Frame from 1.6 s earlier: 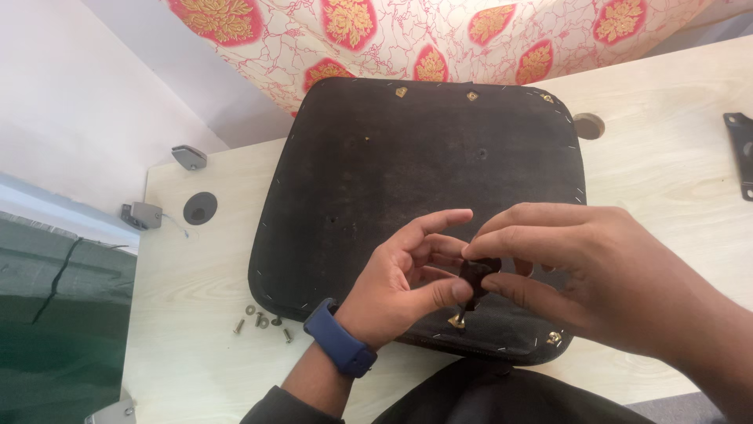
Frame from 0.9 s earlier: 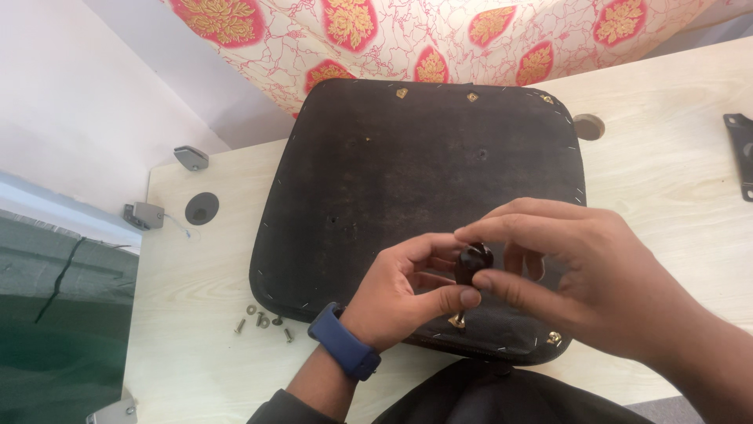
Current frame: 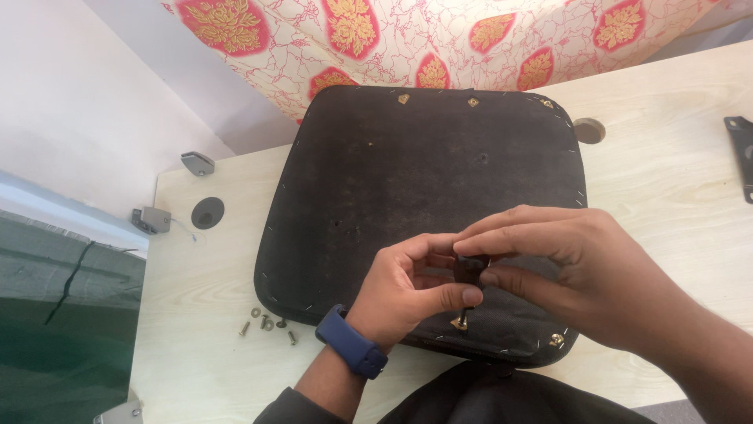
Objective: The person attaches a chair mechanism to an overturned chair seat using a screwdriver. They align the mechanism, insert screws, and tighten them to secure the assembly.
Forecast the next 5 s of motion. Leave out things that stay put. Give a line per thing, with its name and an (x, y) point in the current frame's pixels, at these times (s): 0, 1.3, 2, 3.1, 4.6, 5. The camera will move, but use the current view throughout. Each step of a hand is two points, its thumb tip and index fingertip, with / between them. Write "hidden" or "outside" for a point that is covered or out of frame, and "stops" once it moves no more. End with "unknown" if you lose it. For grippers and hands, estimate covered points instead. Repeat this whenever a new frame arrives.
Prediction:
left hand: (473, 293)/(472, 246) (460, 286)/(465, 262) (464, 281)/(473, 252) (467, 281)/(468, 223) (474, 294)/(477, 234) (474, 292)/(473, 238)
right hand: (481, 281)/(459, 256) (484, 294)/(457, 255) (490, 274)/(461, 226) (484, 278)/(459, 242) stops

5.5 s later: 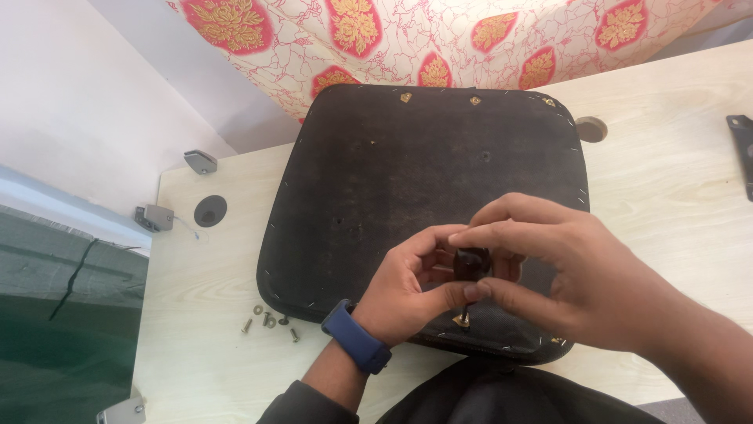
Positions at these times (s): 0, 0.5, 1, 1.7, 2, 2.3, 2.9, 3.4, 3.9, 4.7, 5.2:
black-handled screwdriver: (469, 273) (474, 279) (474, 274) (476, 276) (479, 273) (478, 271) (479, 275) (480, 272) (484, 270) (486, 282) (489, 271)
left hand: (479, 289)/(477, 237) (471, 284)/(474, 236) (476, 296)/(472, 226) (468, 279)/(471, 217) (475, 288)/(476, 220) (478, 287)/(478, 223) (479, 282)/(483, 232) (479, 283)/(488, 244) (483, 297)/(486, 240) (489, 299)/(486, 238) (493, 289)/(493, 228)
right hand: (478, 289)/(450, 240) (476, 280)/(457, 247) (477, 280)/(469, 254) (474, 289)/(452, 254) (474, 296)/(453, 241) (491, 292)/(477, 254) (482, 288)/(458, 256) (485, 286)/(474, 255) (482, 289)/(475, 252) (483, 276)/(470, 259) (490, 284)/(473, 265)

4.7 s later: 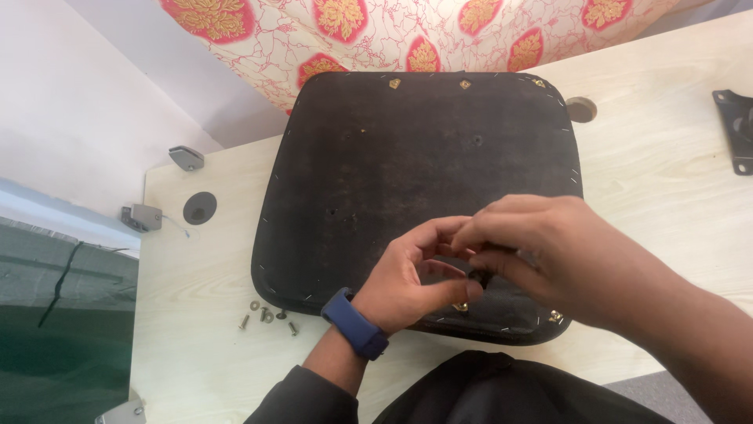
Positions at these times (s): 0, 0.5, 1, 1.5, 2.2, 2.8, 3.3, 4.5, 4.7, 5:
black-handled screwdriver: (478, 274) (481, 263) (469, 268) (468, 268) (469, 262) (465, 268) (474, 258) (482, 267) (474, 261) (475, 266)
left hand: (481, 291)/(476, 230) (485, 281)/(482, 220) (484, 285)/(476, 221) (485, 293)/(471, 212) (478, 272)/(463, 219) (476, 286)/(475, 235) (488, 297)/(480, 256) (486, 318)/(494, 285) (490, 314)/(482, 294) (482, 300)/(496, 271)
right hand: (474, 268)/(461, 253) (482, 277)/(464, 258) (476, 281)/(448, 256) (480, 282)/(445, 255) (495, 256)/(451, 236) (482, 268)/(449, 241) (461, 279)/(502, 256) (463, 293)/(510, 267) (433, 272)/(504, 254) (460, 296)/(446, 260)

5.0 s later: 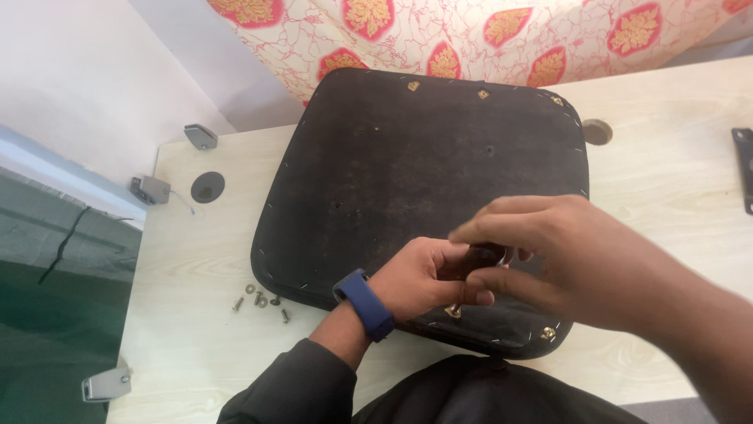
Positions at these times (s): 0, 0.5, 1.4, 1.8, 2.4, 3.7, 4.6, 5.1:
black-handled screwdriver: (480, 259) (477, 268) (487, 188) (476, 204) (491, 205) stops
left hand: (482, 295)/(499, 268) (482, 306)/(496, 262) (355, 244)/(327, 205) (355, 245)/(321, 205) (339, 246)/(324, 211) (329, 254)/(324, 219) (326, 254)/(325, 218) (333, 231)/(305, 212)
right hand: (463, 287)/(452, 251) (468, 296)/(454, 259) (514, 202)/(527, 167) (501, 256)/(516, 208) (504, 250)/(508, 202) (514, 248)/(510, 205) (518, 247)/(511, 201) (522, 245)/(519, 201)

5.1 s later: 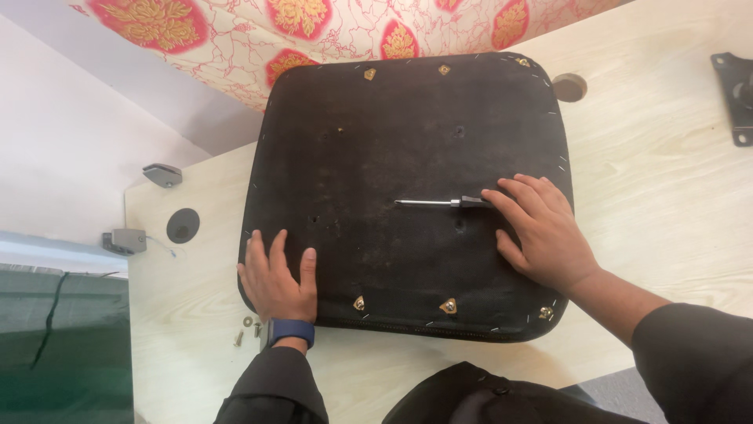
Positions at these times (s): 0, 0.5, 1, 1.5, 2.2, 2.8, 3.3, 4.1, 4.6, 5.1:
black chair seat: (408, 196) (408, 196) (412, 201) (415, 205) (425, 199) (429, 204) (430, 212) stops
chair mechanism with gas lift and base: (737, 98) (737, 98) (737, 98) (737, 98) (737, 98) (737, 98) (737, 98) (737, 98) outside outside
left hand: (310, 249)/(280, 233) (295, 242)/(254, 229) (303, 259)/(252, 239) (305, 276)/(246, 256) (252, 272)/(261, 273) (343, 262)/(290, 226) (387, 231)/(350, 195) (454, 178)/(420, 147) (524, 164)/(489, 126) (517, 163)/(486, 128)
right hand: (499, 234)/(489, 191) (500, 231)/(489, 190) (503, 227)/(491, 188) (511, 223)/(501, 180) (526, 205)/(512, 167) (521, 209)/(525, 174) (572, 203)/(591, 154) outside outside outside

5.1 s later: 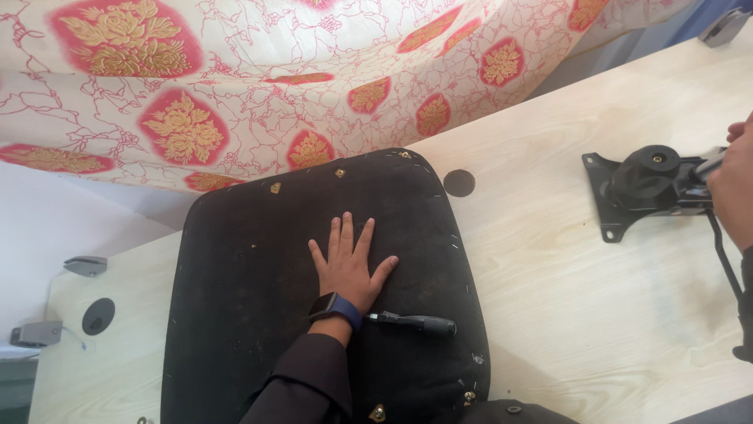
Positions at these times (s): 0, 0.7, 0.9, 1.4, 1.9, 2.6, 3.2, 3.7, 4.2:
black-handled screwdriver: (398, 319) (398, 319) (367, 336) (222, 365) (154, 383) (174, 355) (163, 338) (148, 343) (151, 344)
chair mechanism with gas lift and base: (673, 184) (572, 190) (507, 211) (373, 283) (321, 303) (250, 349) (220, 351) outside outside
left hand: (395, 258)/(369, 222) (390, 329)/(367, 267) (357, 357)/(351, 323) (228, 383)/(208, 372) (167, 401)/(148, 392) (183, 369)/(169, 360) (166, 355)/(179, 358) (152, 360)/(163, 362) (156, 360)/(164, 358)
right hand: (739, 139)/(730, 142) (637, 87)/(661, 89) (580, 82)/(602, 85) (443, 124)/(473, 123) (379, 139)/(403, 134) (318, 194)/(329, 194) (256, 231)/(272, 221) (44, 417)/(284, 187) outside/(266, 182)

